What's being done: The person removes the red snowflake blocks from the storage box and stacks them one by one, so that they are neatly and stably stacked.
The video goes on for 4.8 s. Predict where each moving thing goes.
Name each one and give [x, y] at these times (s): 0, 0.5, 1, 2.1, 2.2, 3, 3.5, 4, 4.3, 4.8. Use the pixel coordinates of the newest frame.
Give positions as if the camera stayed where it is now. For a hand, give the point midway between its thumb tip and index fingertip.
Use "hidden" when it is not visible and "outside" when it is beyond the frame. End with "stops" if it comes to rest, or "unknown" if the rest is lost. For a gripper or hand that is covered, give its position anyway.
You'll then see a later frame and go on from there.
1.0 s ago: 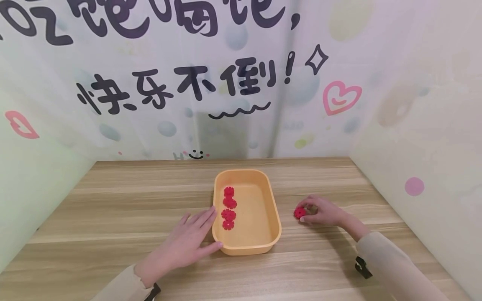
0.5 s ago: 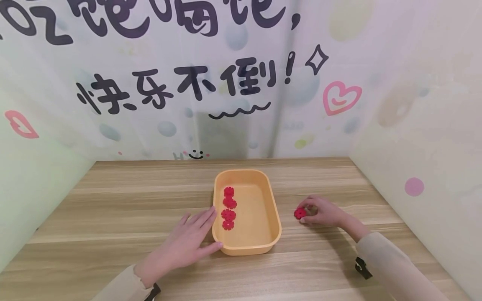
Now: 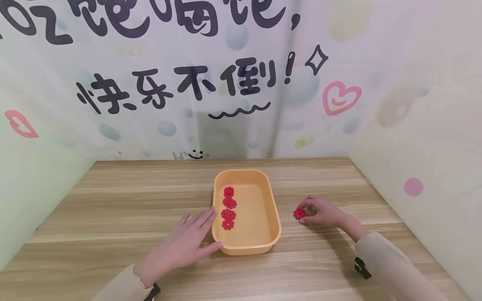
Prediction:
red snowflake block: [229, 201] [229, 201] [229, 201] [229, 201] [229, 201] [229, 201] [226, 201] [225, 203] [225, 202] [227, 191]
right hand: [297, 216] [297, 216] [298, 198] [239, 175] [235, 177] [227, 199] [227, 202] [225, 204] [225, 204] [226, 193]

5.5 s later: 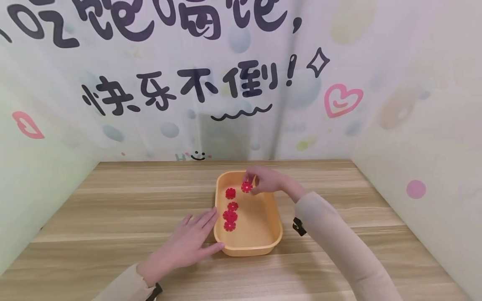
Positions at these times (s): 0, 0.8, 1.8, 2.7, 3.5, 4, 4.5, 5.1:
red snowflake block: [247, 186] [274, 191] [302, 211] [302, 215] stops
right hand: [247, 189] [274, 193] [301, 213] [300, 216] [301, 216] [300, 217] [300, 217] [292, 182]

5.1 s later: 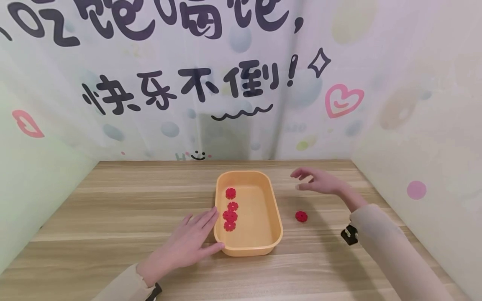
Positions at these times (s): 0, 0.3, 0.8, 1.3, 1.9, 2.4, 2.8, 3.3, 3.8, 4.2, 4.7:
right hand: [292, 183] [274, 170] [239, 173] [230, 179] [228, 189] [228, 192] [228, 195] [229, 196] [228, 194] [227, 196] [231, 190]

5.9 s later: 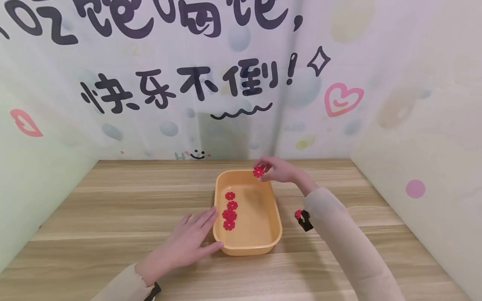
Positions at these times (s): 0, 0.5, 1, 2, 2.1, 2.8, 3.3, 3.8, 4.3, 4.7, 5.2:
red snowflake block: [258, 171] [271, 179] [285, 193] [302, 212] stops
right hand: [256, 174] [269, 182] [283, 194] [298, 213] stops

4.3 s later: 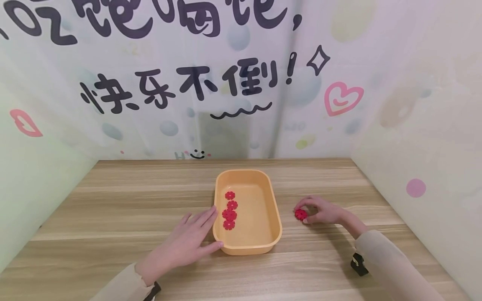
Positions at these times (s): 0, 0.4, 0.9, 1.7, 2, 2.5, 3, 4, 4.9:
right hand: [299, 215] [299, 203] [286, 177] [238, 177] [232, 182] [229, 190] [228, 194] [227, 197] [231, 195]

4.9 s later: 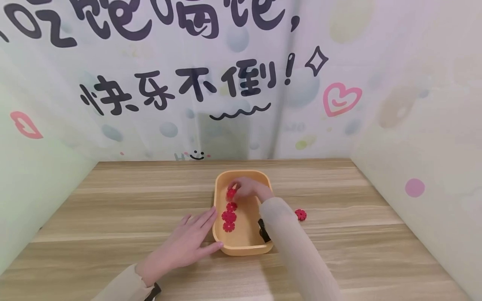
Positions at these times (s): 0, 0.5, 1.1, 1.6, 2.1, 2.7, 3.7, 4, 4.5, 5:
red snowflake block: [231, 193] [239, 179] [252, 182] [260, 187] [275, 190] [294, 202] [302, 213] stops
right hand: [231, 195] [238, 181] [251, 184] [259, 187] [273, 191] [293, 204] [299, 215] stops

